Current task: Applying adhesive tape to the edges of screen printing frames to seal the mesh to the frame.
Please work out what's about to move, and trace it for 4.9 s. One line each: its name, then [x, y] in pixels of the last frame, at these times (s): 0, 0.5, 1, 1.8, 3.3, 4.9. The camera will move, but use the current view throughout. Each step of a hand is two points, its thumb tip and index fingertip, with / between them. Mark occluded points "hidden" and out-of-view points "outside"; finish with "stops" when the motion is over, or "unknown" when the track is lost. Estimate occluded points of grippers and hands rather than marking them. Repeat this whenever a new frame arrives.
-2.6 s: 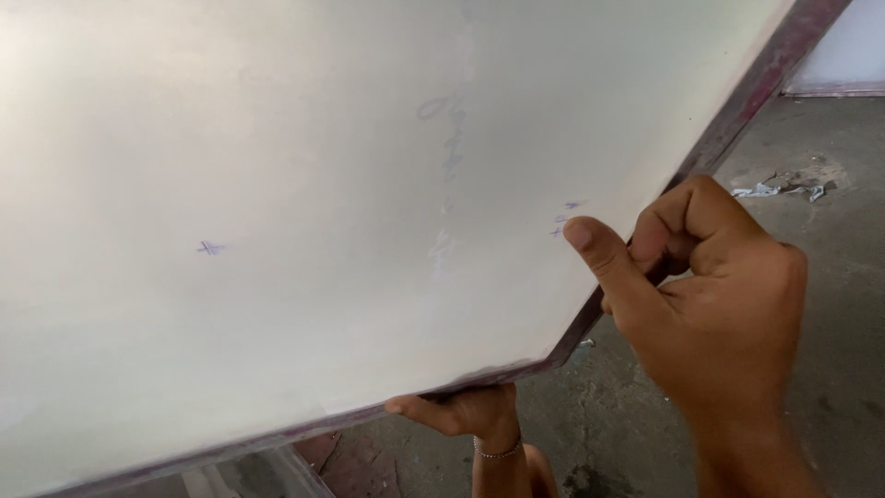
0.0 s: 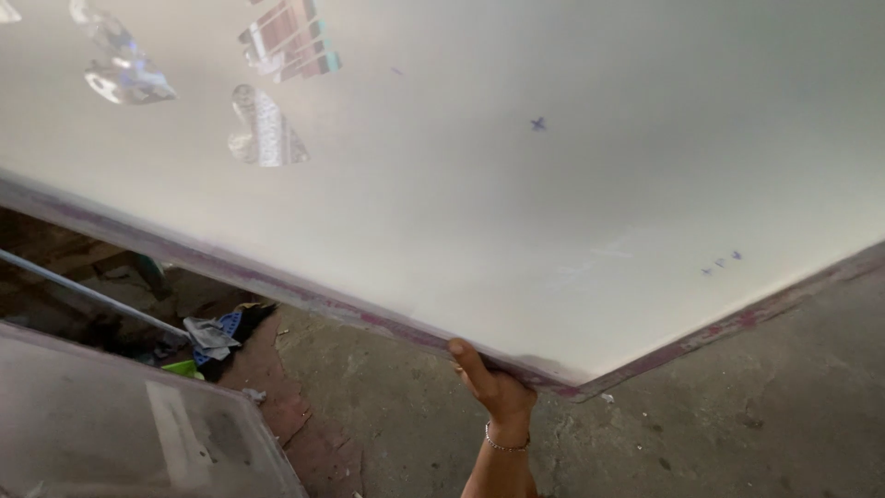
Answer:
screen printing frame with heart designs: [470, 166] [504, 160] [451, 164] [428, 171] [557, 177] [496, 183]
small piece of clear tape: hidden hidden [617, 187] [596, 158] hidden hidden
left hand: [455, 347]/[486, 355] [482, 348]/[508, 381] [477, 351]/[501, 380] [471, 365]/[444, 322] [479, 346]/[507, 304] [426, 321]/[464, 293]

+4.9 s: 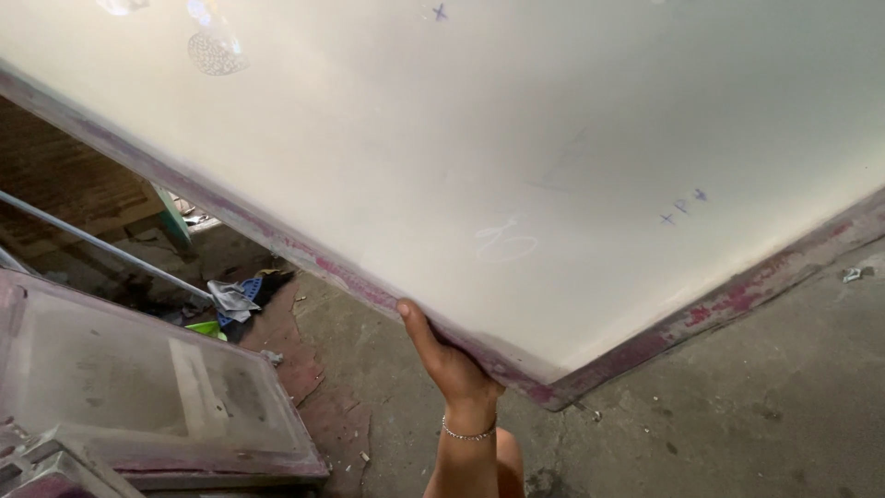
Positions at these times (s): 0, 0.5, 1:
screen printing frame with heart designs: [484, 152] [497, 133] [590, 115]
left hand: [403, 296]/[448, 269] [432, 301]/[459, 259] [494, 310]/[512, 295]

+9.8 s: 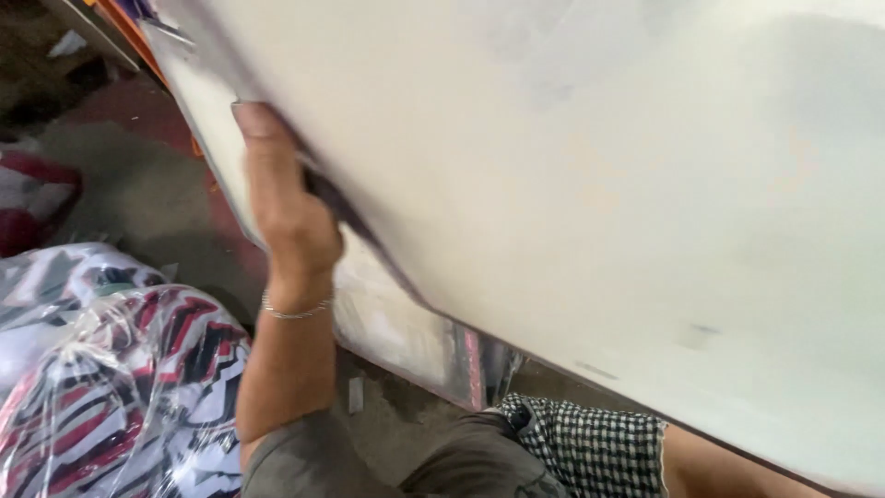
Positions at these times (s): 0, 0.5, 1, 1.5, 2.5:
screen printing frame with heart designs: [567, 194] [267, 159] [323, 270] [348, 259] [371, 252]
left hand: [280, 150]/[260, 96] [100, 185]/[145, 171] [221, 259]/[249, 265] [256, 244]/[266, 253] [275, 234]/[286, 240]

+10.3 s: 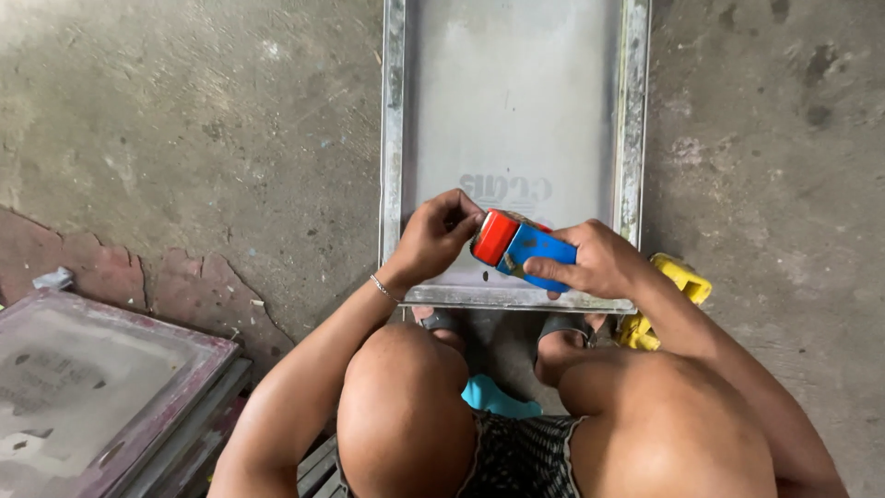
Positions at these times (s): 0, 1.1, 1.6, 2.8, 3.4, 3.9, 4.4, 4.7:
red and blue tape dispenser: [523, 249] [493, 198] [513, 208] [635, 274] [652, 276] [709, 224] outside outside
yellow tape dispenser: [671, 293] [658, 306] [736, 347] stops
long strip of clear tape: hidden hidden hidden [482, 267] [512, 265] [539, 237] [626, 338] [535, 296]
left hand: [485, 218]/[485, 221] [457, 227]/[419, 187] [476, 230]/[441, 188] [376, 253]/[374, 258] [401, 261]/[399, 264] [537, 222]/[535, 226] [699, 359]/[687, 358] [545, 326]/[532, 337]
right hand: [525, 273]/[550, 284] [658, 288]/[687, 264] [700, 301]/[743, 277] [635, 298]/[654, 291] [644, 290]/[684, 308] [691, 221]/[696, 251] [572, 335]/[529, 239] [544, 315]/[536, 299]

